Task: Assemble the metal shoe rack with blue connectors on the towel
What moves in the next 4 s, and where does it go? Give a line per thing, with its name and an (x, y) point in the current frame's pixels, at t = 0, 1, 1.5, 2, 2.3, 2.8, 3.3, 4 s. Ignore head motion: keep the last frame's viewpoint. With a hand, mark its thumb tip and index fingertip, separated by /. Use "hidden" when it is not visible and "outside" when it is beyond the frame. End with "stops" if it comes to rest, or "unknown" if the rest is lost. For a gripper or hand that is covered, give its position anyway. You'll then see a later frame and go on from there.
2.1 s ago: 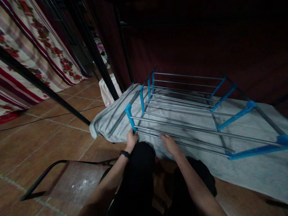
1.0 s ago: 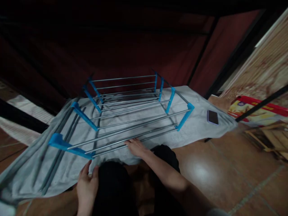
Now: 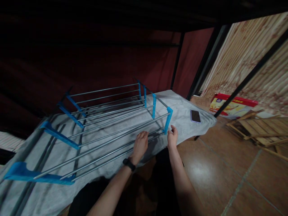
silver metal rod: hidden hidden hidden hidden (130, 130) (127, 126) stops
left hand: (147, 138)/(150, 133) (139, 147)/(143, 142) (130, 144)/(132, 142) (122, 141)/(125, 141) (120, 139)/(124, 137) stops
right hand: (169, 131)/(171, 126) (146, 135)/(143, 135) (124, 133)/(121, 135) unknown

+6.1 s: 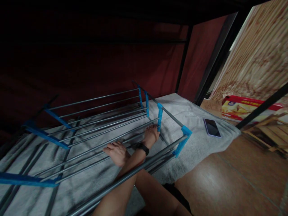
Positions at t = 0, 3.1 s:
left hand: (142, 137)/(144, 137) (158, 127)/(160, 127)

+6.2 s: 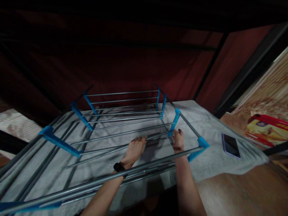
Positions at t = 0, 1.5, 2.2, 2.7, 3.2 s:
silver metal rod: (124, 149) (193, 194) (135, 133) (143, 116) (135, 126)
left hand: (145, 143)/(146, 142) (150, 215)/(161, 188) (51, 161)/(70, 149) (16, 139)/(31, 135) (42, 136)/(51, 134)

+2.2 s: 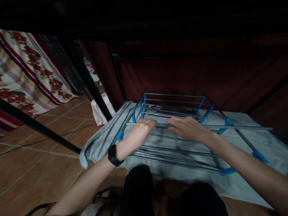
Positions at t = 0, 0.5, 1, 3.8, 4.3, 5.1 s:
silver metal rod: (198, 126) (195, 115) (183, 121) (172, 120) (173, 117) (174, 117)
left hand: (150, 127)/(155, 124) (127, 112)/(127, 112) (132, 113)/(134, 114) unknown
right hand: (171, 127)/(167, 125) (162, 117)/(160, 118) (158, 120)/(154, 119) (153, 119)/(154, 120) unknown

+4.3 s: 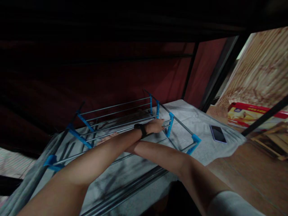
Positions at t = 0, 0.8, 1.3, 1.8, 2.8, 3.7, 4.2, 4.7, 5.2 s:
left hand: (164, 128)/(164, 124) (168, 121)/(171, 122) (169, 121)/(170, 124) (169, 121)/(169, 123) (170, 121)/(169, 124) (169, 121)/(169, 123) (146, 143)/(151, 140) (3, 201)/(10, 186) (40, 205)/(45, 198)

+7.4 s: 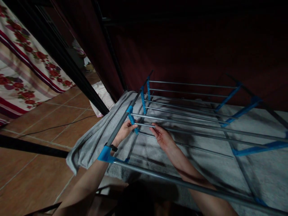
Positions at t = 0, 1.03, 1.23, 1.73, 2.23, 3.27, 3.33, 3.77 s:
silver metal rod: (196, 134) (196, 133) (196, 134) (196, 134) (196, 133) (197, 133) (197, 133) (203, 135)
left hand: (139, 125)/(136, 124) (137, 124)/(138, 119) (137, 125)/(138, 117) (138, 124)/(137, 117) (138, 124)/(137, 119) (138, 123)/(137, 118) (138, 124)/(137, 118) (139, 124)/(138, 124)

